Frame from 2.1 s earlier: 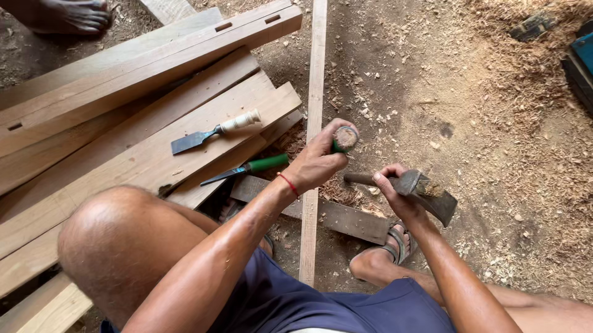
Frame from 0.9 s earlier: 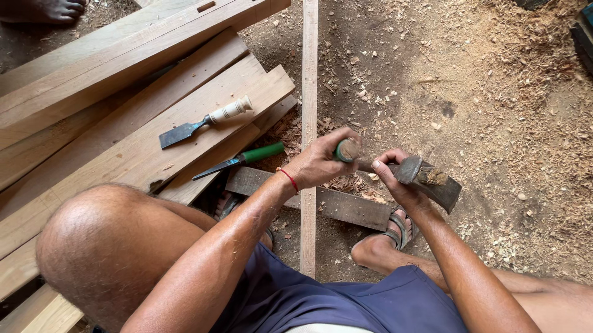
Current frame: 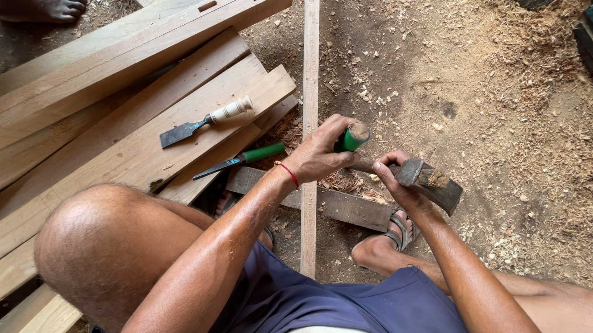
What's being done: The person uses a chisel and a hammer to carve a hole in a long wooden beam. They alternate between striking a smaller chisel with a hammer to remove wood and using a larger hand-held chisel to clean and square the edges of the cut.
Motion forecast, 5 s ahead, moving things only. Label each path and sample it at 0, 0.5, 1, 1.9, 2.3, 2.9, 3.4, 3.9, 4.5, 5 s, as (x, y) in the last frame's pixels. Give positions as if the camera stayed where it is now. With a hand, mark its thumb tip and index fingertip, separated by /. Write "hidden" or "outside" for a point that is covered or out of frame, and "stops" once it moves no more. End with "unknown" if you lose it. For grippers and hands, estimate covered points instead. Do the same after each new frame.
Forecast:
green-handled chisel with a worn wooden butt: (349, 140) (333, 147) (352, 149) (348, 160) (348, 163) (347, 170) (350, 164) (349, 163) (346, 164) (339, 163)
steel adze hammer with a wooden handle: (417, 178) (417, 177) (419, 178) (417, 179) (417, 179) (418, 180) (417, 179) (417, 180) (426, 191) (401, 174)
left hand: (359, 157)/(364, 127) (354, 133)/(348, 120) (371, 171)/(371, 148) (345, 181)/(362, 166) (344, 183)/(361, 169) (345, 191)/(366, 173) (345, 187)/(363, 171) (344, 185)/(363, 168) (339, 184)/(364, 167) (338, 179)/(354, 167)

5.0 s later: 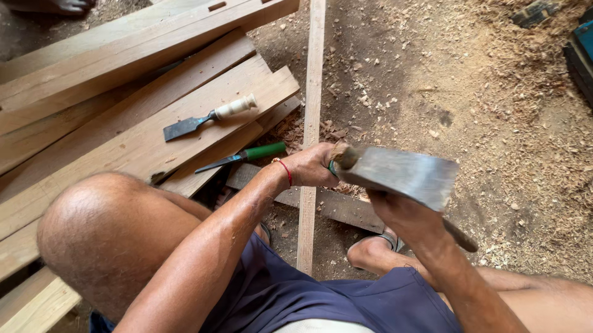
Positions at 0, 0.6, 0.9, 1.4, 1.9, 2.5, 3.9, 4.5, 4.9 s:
green-handled chisel with a worn wooden butt: (334, 166) (327, 164) (332, 163) (342, 156) (341, 164) (340, 168) hidden hidden hidden
steel adze hammer with a wooden handle: (394, 178) (387, 177) (407, 182) (460, 198) (446, 181) (436, 182) (389, 186) (391, 189) (376, 187)
left hand: (333, 183)/(348, 171) (339, 179)/(354, 157) (336, 177)/(344, 171) (360, 165)/(361, 161) (341, 182)/(353, 168) (342, 186)/(354, 171) (341, 191)/(349, 171) (335, 185)/(346, 167) (331, 180)/(337, 168)
right hand: (371, 179)/(373, 178) (369, 178)/(370, 174) (369, 181)/(371, 166) (385, 197)/(411, 166) (382, 189)/(395, 184) (373, 194)/(384, 190) (362, 178)/(365, 166) (357, 174)/(365, 168) (343, 183)/(353, 175)

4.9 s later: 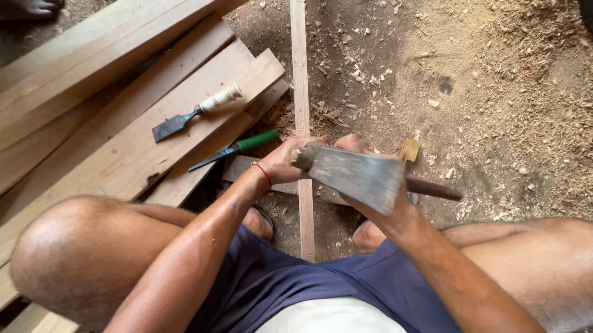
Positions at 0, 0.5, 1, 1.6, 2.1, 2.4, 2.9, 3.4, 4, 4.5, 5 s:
green-handled chisel with a worn wooden butt: hidden (320, 123) (325, 154) (323, 168) (325, 161) (327, 157) (329, 149) (320, 160) (319, 166) (306, 167) hidden
steel adze hammer with a wooden handle: (363, 178) (436, 162) (424, 153) (415, 193) (347, 186) (345, 180) (441, 181) (419, 166) (400, 168) (377, 187) (347, 178)
left hand: (319, 173)/(324, 161) (333, 143)/(338, 122) (329, 171)/(338, 152) (319, 182)/(339, 161) (324, 154)/(337, 148) (307, 188)/(319, 172) (335, 170)/(347, 150) (323, 180)/(336, 157) (323, 183)/(333, 167) (318, 184)/(332, 159) (325, 179)/(330, 159)
right hand: (330, 176)/(339, 168) (369, 152)/(387, 137) (374, 161)/(380, 151) (349, 183)/(359, 166) (340, 151)/(343, 163) (339, 162)/(338, 148) (372, 170)/(391, 156) (362, 177)/(373, 177) (346, 182)/(356, 166) (341, 176)/(342, 162) (333, 171)/(331, 158)

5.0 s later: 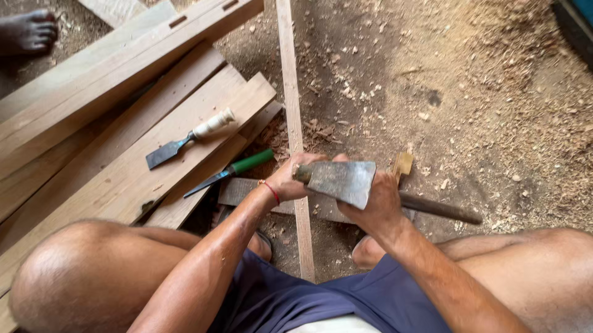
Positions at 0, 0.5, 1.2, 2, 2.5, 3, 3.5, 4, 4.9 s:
green-handled chisel with a worn wooden butt: hidden hidden (324, 166) hidden hidden hidden hidden (326, 144) (321, 167)
steel adze hammer with a wooden handle: (352, 184) (346, 186) (412, 173) (370, 187) (377, 196) (358, 179) (364, 190) (422, 185) (405, 178)
left hand: (328, 185)/(333, 164) (318, 189)/(321, 171) (330, 184)/(338, 167) (327, 188)/(338, 164) (321, 189)/(329, 169) (325, 184)/(332, 155) (313, 188)/(320, 169) (339, 165)/(343, 148) (322, 185)/(335, 169)
right hand: (338, 177)/(335, 164) (326, 181)/(333, 171) (359, 185)/(370, 171) (338, 185)/(345, 175) (333, 205)/(338, 194) (333, 183)/(339, 170) (328, 191)/(335, 176) (360, 177)/(375, 156) (357, 186)/(368, 165)

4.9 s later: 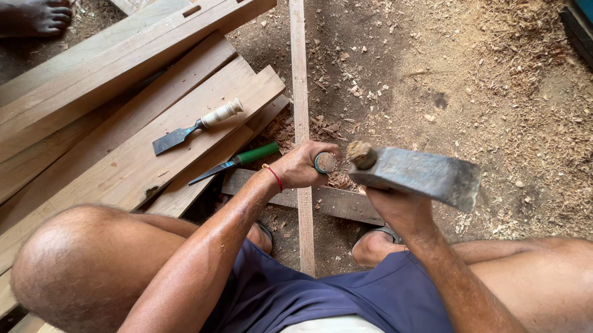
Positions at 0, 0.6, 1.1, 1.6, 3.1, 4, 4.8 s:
green-handled chisel with a worn wooden butt: (324, 163) (324, 163) (324, 162) (320, 142) (315, 170) hidden (326, 160)
steel adze hammer with a wooden handle: (408, 174) (371, 177) (370, 191) (414, 172) (370, 171) (359, 177) (415, 166)
left hand: (324, 180)/(338, 164) (320, 179)/(340, 152) (316, 184)/(334, 160) (329, 164)/(340, 148) (326, 177)/(339, 161) (327, 178)/(330, 165) (329, 177)/(341, 162)
right hand: (360, 181)/(371, 160) (347, 178)/(346, 160) (336, 182)/(339, 166) (362, 171)/(375, 153) (335, 171)/(344, 165) (336, 173)/(347, 162) (363, 174)/(377, 159)

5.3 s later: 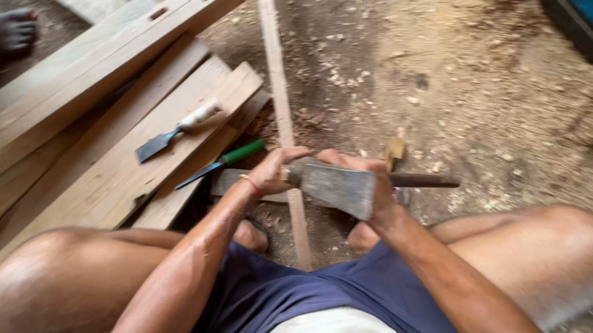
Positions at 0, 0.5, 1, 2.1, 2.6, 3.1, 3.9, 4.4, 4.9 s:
green-handled chisel with a worn wooden butt: (302, 155) (297, 153) (253, 116) (264, 144) (270, 150) hidden hidden hidden (283, 149)
steel adze hammer with a wooden handle: (347, 184) (342, 178) (399, 160) (371, 158) (368, 167) (348, 161) (317, 171) (326, 161) (384, 134)
left hand: (309, 186)/(316, 160) (303, 174)/(309, 152) (290, 120)/(275, 113) (283, 160)/(275, 147) (286, 167)/(284, 156) (304, 175)/(308, 160) (304, 176)/(302, 159) (301, 174)/(303, 157) (298, 165)/(299, 156)
right hand: (308, 173)/(312, 164) (318, 165)/(325, 169) (340, 151)/(353, 142) (323, 147)/(328, 153) (319, 150)/(333, 157) (314, 167)/(324, 153) (312, 171)/(321, 157) (330, 164)/(321, 153) (334, 158)/(344, 139)

